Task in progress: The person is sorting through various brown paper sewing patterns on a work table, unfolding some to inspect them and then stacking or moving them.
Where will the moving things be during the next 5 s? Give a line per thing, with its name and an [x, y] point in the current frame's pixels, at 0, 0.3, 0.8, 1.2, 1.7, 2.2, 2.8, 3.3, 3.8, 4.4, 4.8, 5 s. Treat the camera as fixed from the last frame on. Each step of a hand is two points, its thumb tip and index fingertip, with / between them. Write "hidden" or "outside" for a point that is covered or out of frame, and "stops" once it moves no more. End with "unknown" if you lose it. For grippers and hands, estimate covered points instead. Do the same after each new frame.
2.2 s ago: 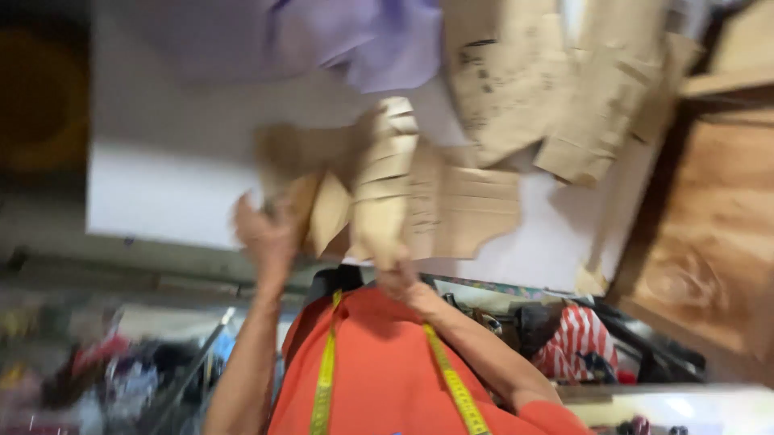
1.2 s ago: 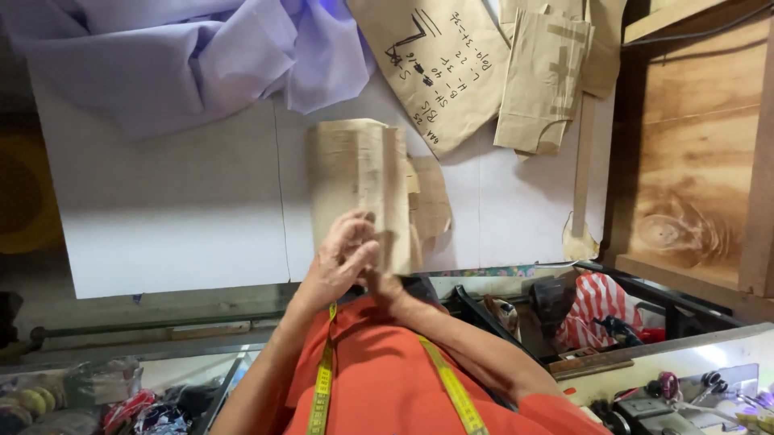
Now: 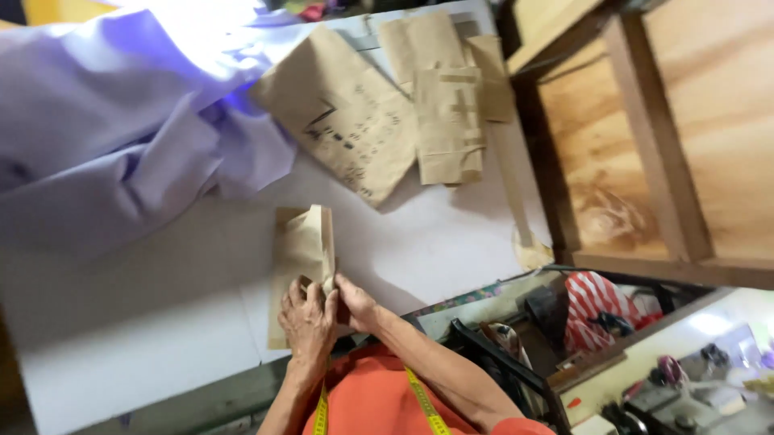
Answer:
large brown paper bodice pattern marked size L: [302, 268] [286, 270] [204, 281] [210, 284] stops
folded brown paper pattern with tape patches: [449, 126] [449, 126] [448, 120] [443, 144] [418, 196] [414, 197] [402, 183] [378, 213] [335, 256] [324, 237] [315, 256] [318, 259]
small curved brown paper collar pattern: hidden hidden hidden hidden hidden hidden [442, 179] [442, 179] [429, 190] [429, 203] stops
left hand: [337, 293]/[319, 290] [320, 296]/[304, 279] [261, 287]/[228, 271] [320, 235]/[299, 217] [405, 224]/[398, 205] [412, 213]/[403, 198] [405, 206]/[404, 201] [351, 215]/[355, 214] [306, 261]/[307, 263] [305, 248]/[309, 251] [294, 274]/[294, 273] [298, 274]/[297, 273]
right hand: [329, 274]/[319, 288] [431, 214]/[443, 206] [468, 130]/[485, 131] [469, 158]/[478, 169] [493, 109]/[496, 111] [440, 200]/[449, 188] [414, 236]/[415, 212] [410, 238]/[416, 211] [433, 216]/[453, 186] [442, 231]/[457, 205] [451, 224]/[456, 213] [452, 220]/[457, 210]

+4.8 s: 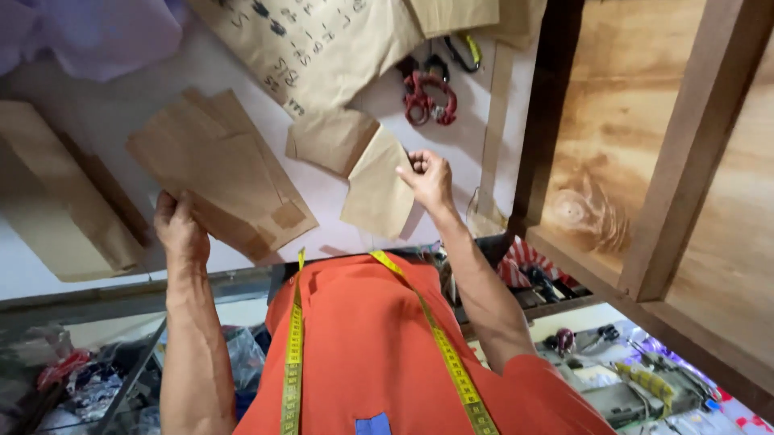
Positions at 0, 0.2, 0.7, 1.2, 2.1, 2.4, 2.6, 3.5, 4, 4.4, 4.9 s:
folded brown paper pattern with tape patches: [220, 172] [223, 177] [238, 173] [334, 140] [461, 149] [508, 135] [531, 132] [433, 119] [299, 107] [339, 100] [318, 152]
small curved brown paper collar pattern: [360, 167] [361, 165] [391, 203] [391, 203] [391, 203] [391, 203] [391, 203] [391, 203] hidden hidden hidden
large brown envelope with handwritten measurements: [308, 42] [308, 42] [308, 42] [308, 42] outside hidden [176, 146] [289, 170] [311, 193] [290, 194] [312, 193]
left hand: [186, 194]/[185, 193] [190, 196]/[188, 194] [207, 198]/[201, 187] [287, 142]/[289, 124] [262, 3]/outside [13, 159]/[40, 142] [72, 126]/[81, 114] [311, 171]/[310, 164] [320, 220]/[322, 223] [317, 223]/[317, 222] [322, 229]/[329, 218]
right hand: [397, 173]/[407, 160] [399, 170]/[409, 157] [389, 155]/[408, 134] [355, 161]/[359, 138] [463, 185]/[464, 174] [507, 172]/[516, 186] [518, 179]/[527, 176] [476, 142]/[494, 166] [367, 125]/[376, 138] [394, 135]/[385, 140] [350, 172]/[345, 167]

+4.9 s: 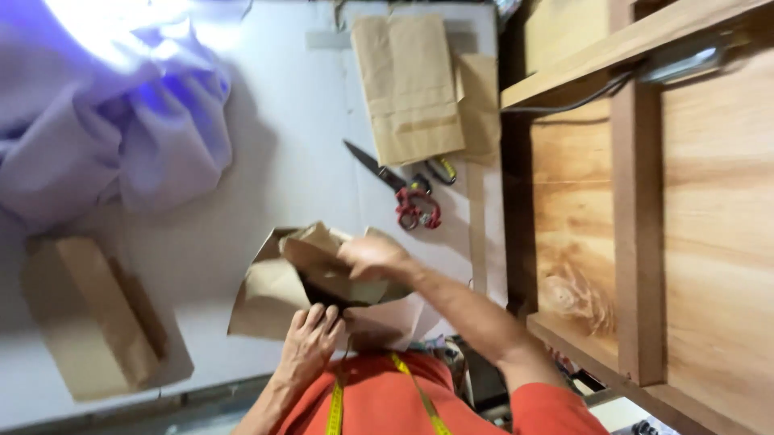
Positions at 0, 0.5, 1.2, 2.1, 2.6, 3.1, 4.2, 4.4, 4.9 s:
folded brown paper pattern with tape patches: [329, 260] [297, 236] [297, 236] [297, 236] [297, 236] [297, 236] [297, 236] hidden hidden
large brown envelope with handwritten measurements: [324, 296] [329, 290] [321, 290] [328, 287] [327, 278] [333, 286] [337, 306] [335, 304] [304, 275]
rectangular folded brown pattern with tape strip: [408, 88] [408, 88] [370, 93] [325, 217] [353, 166] [305, 162] [297, 277] [300, 281] [302, 217]
left hand: [333, 329]/[339, 318] [326, 308]/[333, 298] [312, 279]/[312, 275] [317, 270]/[315, 247] [294, 275]/[297, 235] [289, 273]/[297, 275] [296, 313]/[295, 308] [289, 308]/[293, 306] [261, 257]/[263, 250]
right hand: [357, 275]/[352, 271] [427, 121]/[449, 116] [398, 180]/[397, 183] [399, 238]/[403, 229] [409, 183]/[419, 172] [358, 176]/[357, 167] [349, 278]/[340, 270] [349, 294]/[333, 277] [417, 145]/[427, 109]

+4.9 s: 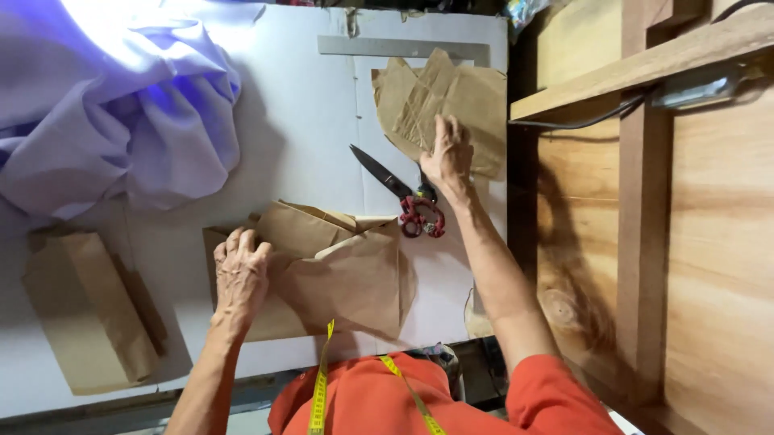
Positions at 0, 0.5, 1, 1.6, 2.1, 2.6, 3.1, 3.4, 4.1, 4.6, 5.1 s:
small curved brown paper collar pattern: [408, 284] [408, 284] [408, 284] [408, 284] [408, 284] [408, 284] [408, 284] [408, 284] [408, 284] [378, 291] [443, 297]
wide curved brown paper collar pattern: [405, 109] [410, 108] [349, 195] [338, 218] [355, 238] [379, 239] [321, 273] [303, 250] stops
left hand: [263, 260]/[265, 253] [327, 240]/[320, 217] [305, 197]/[314, 195] [296, 233]/[301, 225] [334, 265]/[330, 249] [335, 265]/[344, 260] [258, 302]/[265, 301] [241, 307]/[251, 297] [299, 315]/[318, 287] [278, 290]/[300, 264] [353, 318]/[347, 274]
right hand: [424, 153]/[436, 118] [418, 159]/[420, 159] [394, 224]/[391, 215] [348, 277]/[355, 260] [360, 259]/[367, 234] [391, 255]/[379, 225] [383, 266]/[372, 258] [421, 294]/[434, 276] [404, 290]/[413, 281] [386, 297]/[407, 282] [453, 299]/[456, 299]

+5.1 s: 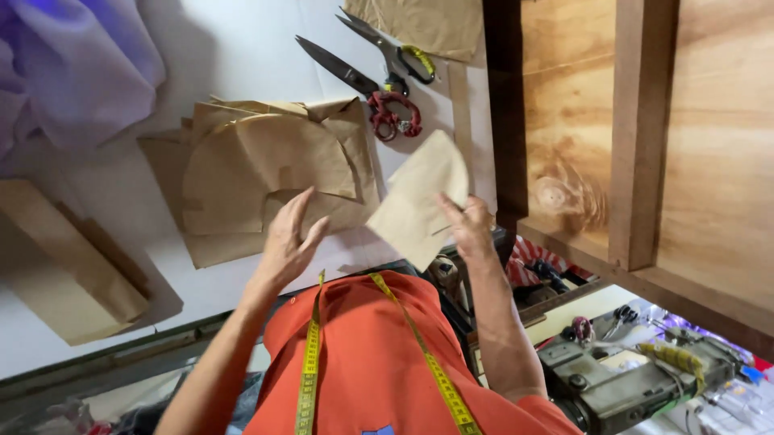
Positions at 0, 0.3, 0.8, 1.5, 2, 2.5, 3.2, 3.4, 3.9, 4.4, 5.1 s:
small curved brown paper collar pattern: [423, 199] [380, 193] [360, 198] [351, 192] [367, 171] [367, 168] [370, 171] [355, 201] [343, 210] [342, 214] [349, 191]
left hand: [328, 232]/[313, 188] [341, 217]/[341, 177] [331, 182]/[332, 190] [348, 190]/[334, 212] [316, 215]/[316, 204] [309, 204]/[310, 191] [290, 202]/[296, 191] [284, 198]/[287, 188] [280, 197]/[280, 186] [277, 191]/[272, 178] [327, 207]/[319, 201]
right hand: [434, 200]/[438, 200] [361, 222]/[369, 222] [361, 243]/[371, 226] [380, 184]/[377, 189] [402, 161]/[402, 162] [406, 170]/[406, 166] [407, 188]/[413, 181] [396, 204]/[394, 195] [389, 218]/[388, 204] [387, 213]/[387, 200] [384, 212]/[387, 211]

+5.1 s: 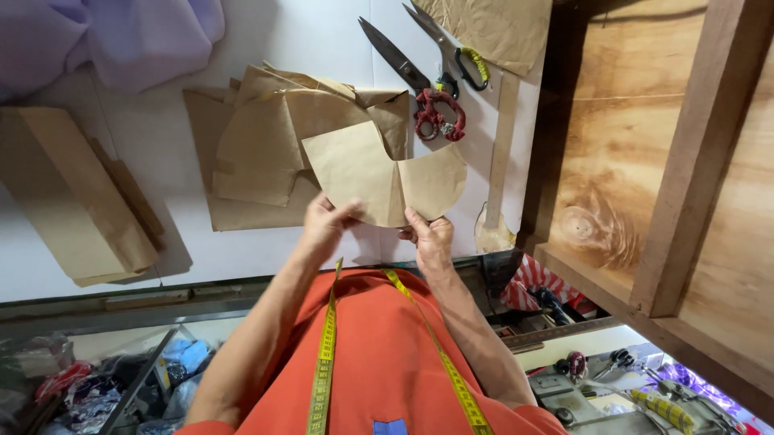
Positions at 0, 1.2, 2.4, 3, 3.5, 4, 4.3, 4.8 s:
small curved brown paper collar pattern: [387, 184] [387, 195] [390, 189] [382, 185] [391, 204] [423, 210] [429, 207] [429, 207]
left hand: [357, 195]/[349, 187] [345, 207]/[346, 197] [351, 205]/[354, 199] [344, 202]/[350, 198] [348, 209]/[357, 204] [390, 221]/[388, 215] [311, 161]/[295, 152] [284, 152]/[232, 111]
right hand: [409, 211]/[411, 210] [467, 193]/[466, 197] [468, 179]/[468, 185] [454, 182]/[458, 188] [459, 205]/[459, 204] [498, 206]/[498, 197] [494, 118]/[517, 90] [518, 68]/[520, 53]

